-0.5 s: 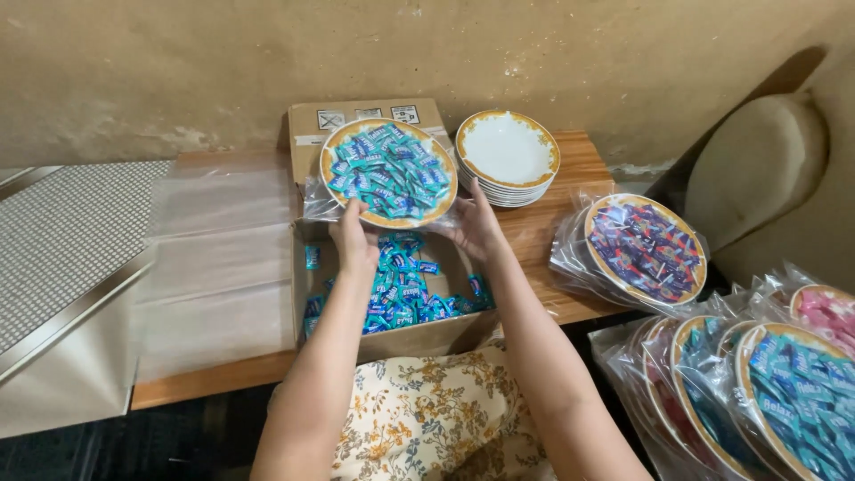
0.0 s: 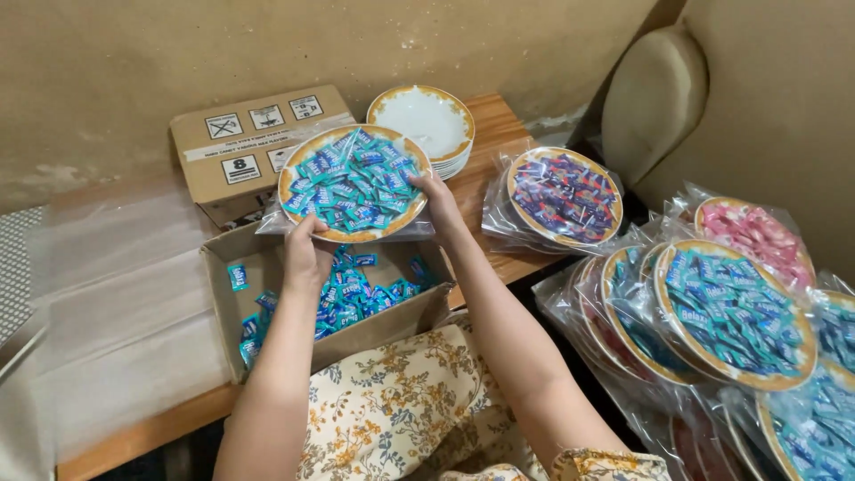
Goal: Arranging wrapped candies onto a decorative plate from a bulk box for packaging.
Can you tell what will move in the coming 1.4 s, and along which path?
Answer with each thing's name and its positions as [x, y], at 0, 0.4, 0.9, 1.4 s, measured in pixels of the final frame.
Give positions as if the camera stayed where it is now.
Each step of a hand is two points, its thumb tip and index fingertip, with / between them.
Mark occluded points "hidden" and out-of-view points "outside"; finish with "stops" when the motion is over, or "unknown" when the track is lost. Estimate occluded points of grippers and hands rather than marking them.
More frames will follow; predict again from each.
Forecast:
plastic-wrapped plate of teal candies: [354, 182] [433, 181] [562, 184] [576, 188]
left hand: [325, 227]/[311, 219] [385, 216]/[360, 182] [508, 192]/[500, 157] [515, 179]/[513, 153]
right hand: [409, 170]/[409, 165] [485, 197]/[492, 166] [590, 201]/[630, 182] [594, 216]/[620, 186]

